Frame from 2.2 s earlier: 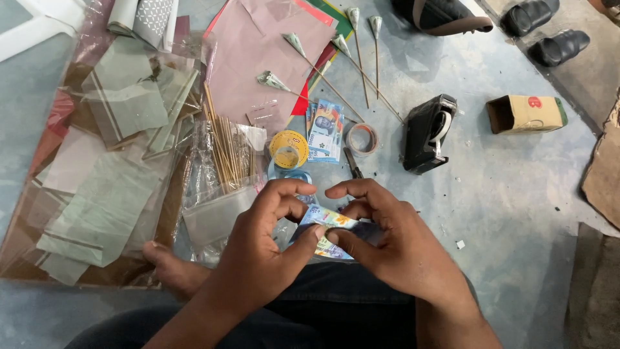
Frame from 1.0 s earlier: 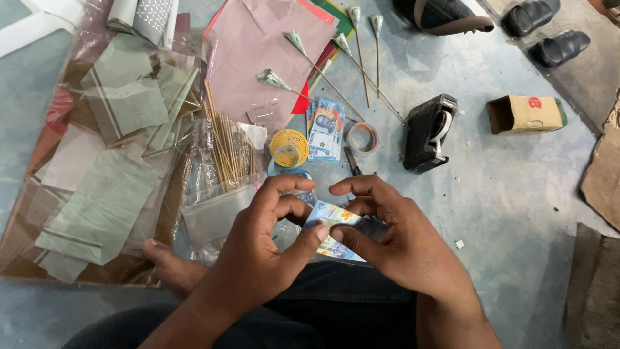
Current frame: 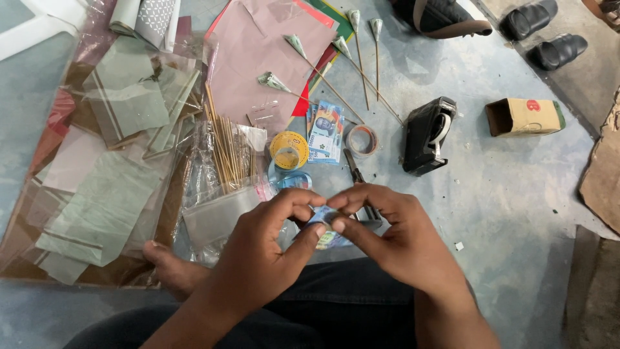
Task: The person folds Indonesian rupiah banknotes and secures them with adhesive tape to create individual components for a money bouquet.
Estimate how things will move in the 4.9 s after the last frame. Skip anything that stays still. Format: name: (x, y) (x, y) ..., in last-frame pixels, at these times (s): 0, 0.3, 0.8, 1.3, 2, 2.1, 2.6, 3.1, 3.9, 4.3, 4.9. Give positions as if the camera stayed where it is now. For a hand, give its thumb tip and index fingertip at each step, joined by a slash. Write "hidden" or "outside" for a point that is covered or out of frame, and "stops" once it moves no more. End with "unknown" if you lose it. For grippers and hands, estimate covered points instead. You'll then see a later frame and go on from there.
blue 50000 rupiah banknote in clear sleeve: (329, 227) (333, 236) (336, 236) (360, 236) (317, 164) (293, 146) (269, 173) (266, 187) (279, 191) (338, 118) (332, 173)
left hand: (321, 227)/(322, 203) (317, 219)/(312, 229) (322, 226)/(318, 229) (321, 223)/(315, 230) (306, 213)/(280, 157) (300, 207)/(263, 148) (317, 213)/(306, 185) (295, 200)/(298, 188) (242, 166)/(241, 153) (214, 150)/(222, 141) (276, 183)/(268, 159)
right hand: (334, 224)/(331, 205) (328, 222)/(328, 216) (332, 217)/(335, 220) (367, 197)/(370, 206) (349, 230)/(345, 221) (349, 229)/(351, 192) (321, 210)/(328, 202) (316, 214)/(316, 201) (329, 201)/(332, 198) (373, 147)/(377, 147) (363, 144)/(354, 140)

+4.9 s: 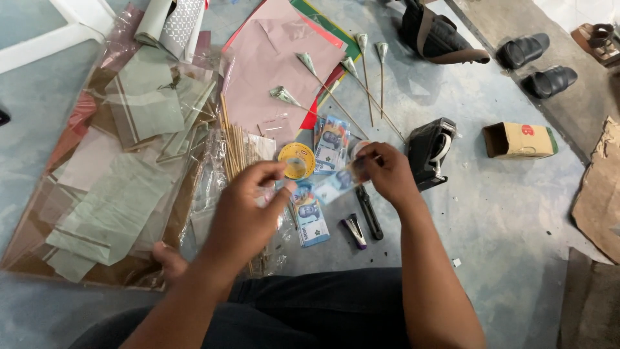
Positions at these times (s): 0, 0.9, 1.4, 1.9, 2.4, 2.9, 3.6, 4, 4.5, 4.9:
blue 50000 rupiah banknote in clear sleeve: (339, 182) (323, 139) stops
blue 50000 rupiah banknote: (309, 215) (309, 215) (309, 215) (304, 214) (319, 202) (227, 165) (226, 162) (225, 163) (220, 165) (216, 167)
left hand: (292, 187)/(284, 165) (290, 178)/(276, 161) (293, 181)/(281, 165) (283, 170)/(269, 157) (286, 184)/(276, 172) (270, 155)/(266, 159) stops
right hand: (369, 157)/(361, 152) (334, 165)/(336, 165) (325, 186)/(330, 186) (312, 213)/(322, 209) (331, 201)/(338, 195) (287, 209)/(292, 199) (284, 209)/(288, 204) (285, 208)/(287, 204) (284, 211)/(289, 205) (279, 212)/(288, 202)

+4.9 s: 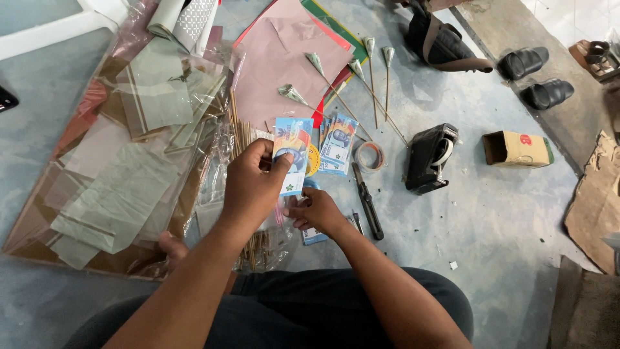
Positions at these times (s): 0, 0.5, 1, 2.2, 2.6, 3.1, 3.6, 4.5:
blue 50000 rupiah banknote: (292, 157) (294, 166) (347, 196) (417, 151) (397, 149) (383, 216) (381, 213) (385, 231)
clear plastic sleeve: (294, 206) (312, 190) (321, 201) (322, 176) (327, 179) (328, 185) (325, 188) (318, 230)
left hand: (285, 156)/(283, 162) (288, 160)/(287, 160) (323, 197)/(320, 198) (319, 192)/(315, 171) (324, 193)/(322, 175) (327, 192)/(320, 167) (321, 190)/(321, 166) (331, 222)/(329, 210)
right hand: (285, 211)/(294, 202) (316, 181)/(311, 175) (339, 189)/(336, 162) (414, 154)/(419, 149) (396, 158)/(401, 152) (343, 210)/(344, 206) (338, 206)/(337, 204) (351, 220)/(349, 207)

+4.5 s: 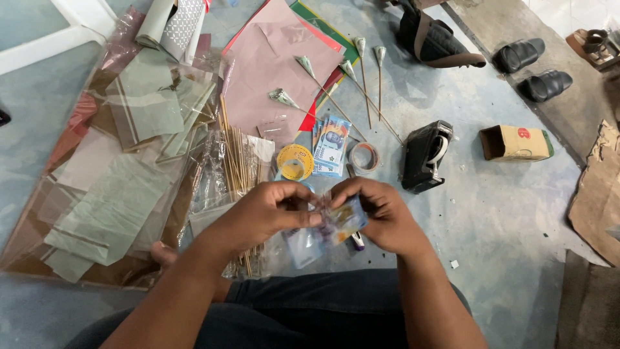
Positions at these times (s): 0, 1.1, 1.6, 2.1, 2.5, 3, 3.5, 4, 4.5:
blue 50000 rupiah banknote: (329, 227) (343, 172) (331, 187) (319, 193) (314, 195) (303, 206) (301, 209) (296, 214) (295, 214)
clear plastic sleeve: (305, 231) (297, 202) (296, 208) (297, 207) (297, 209) (298, 209) (299, 210) (296, 214) (295, 214)
left hand: (317, 223)/(317, 210) (306, 198)/(301, 185) (303, 203)/(302, 188) (307, 202)/(304, 191) (305, 207)/(303, 195) (309, 208)/(308, 197) (314, 210)/(309, 198) stops
right hand: (336, 219)/(335, 206) (364, 172)/(369, 170) (351, 185)/(353, 179) (339, 190)/(334, 182) (349, 181)/(346, 173) (332, 190)/(330, 183) (332, 193)/(331, 183) (329, 195)/(327, 188) (323, 199)/(320, 192)

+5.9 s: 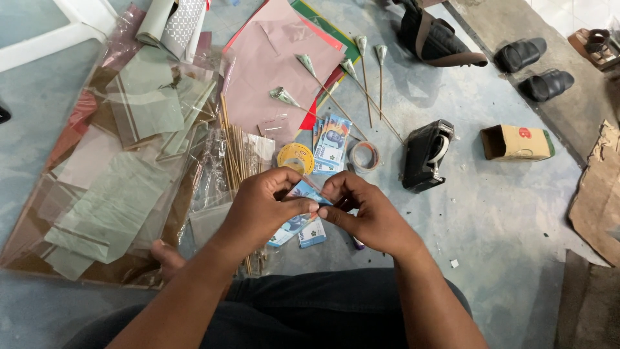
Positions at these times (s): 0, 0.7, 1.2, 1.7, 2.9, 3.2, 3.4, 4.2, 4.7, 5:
blue 50000 rupiah banknote: (295, 213) (310, 211) (310, 211) (317, 200) (320, 188) (310, 198) (308, 201) (301, 217) (299, 219) (299, 222)
clear plastic sleeve: (297, 210) (310, 209) (311, 208) (319, 196) (322, 181) (312, 191) (311, 195) (309, 209) (304, 214) (304, 217)
left hand: (317, 204)/(313, 188) (318, 200)/(317, 182) (315, 201)/(310, 181) (318, 204)/(315, 187) (304, 176)/(308, 169) (307, 181)/(306, 184) (312, 191)/(307, 186) (308, 208)/(309, 200) (309, 209)/(310, 199) (313, 212)/(311, 202)
right hand: (320, 211)/(324, 196) (331, 206)/(331, 179) (332, 207)/(334, 173) (336, 198)/(343, 156) (332, 192)/(333, 188) (320, 205)/(320, 194) (345, 191)/(349, 157) (343, 200)/(349, 184) (330, 212)/(328, 193) (329, 214)/(327, 192)

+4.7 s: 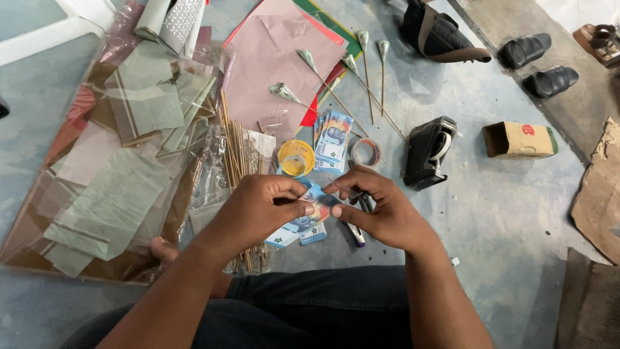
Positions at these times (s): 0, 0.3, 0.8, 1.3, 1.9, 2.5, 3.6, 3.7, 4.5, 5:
blue 50000 rupiah banknote: (299, 216) (299, 219) (298, 224) (294, 227) (303, 212) (323, 207) (321, 226) (323, 222) (326, 231) (323, 239)
clear plastic sleeve: (304, 211) (304, 214) (304, 218) (300, 221) (308, 207) (343, 184) (322, 218) (323, 215) (326, 228) (323, 237)
left hand: (310, 206)/(310, 196) (313, 209)/(311, 199) (311, 208)/(314, 199) (309, 201)/(311, 195) (307, 199)/(310, 182) (327, 214)/(329, 192) (311, 194)/(316, 185) (311, 187)/(318, 176) (312, 201)/(323, 179) (315, 199)/(326, 192)
right hand: (331, 210)/(329, 190) (329, 212)/(327, 189) (332, 208)/(330, 198) (332, 207)/(333, 196) (332, 200)/(332, 186) (334, 194)/(365, 154) (344, 188)/(349, 178) (343, 188)/(350, 180) (350, 200)/(352, 179) (344, 197)/(341, 193)

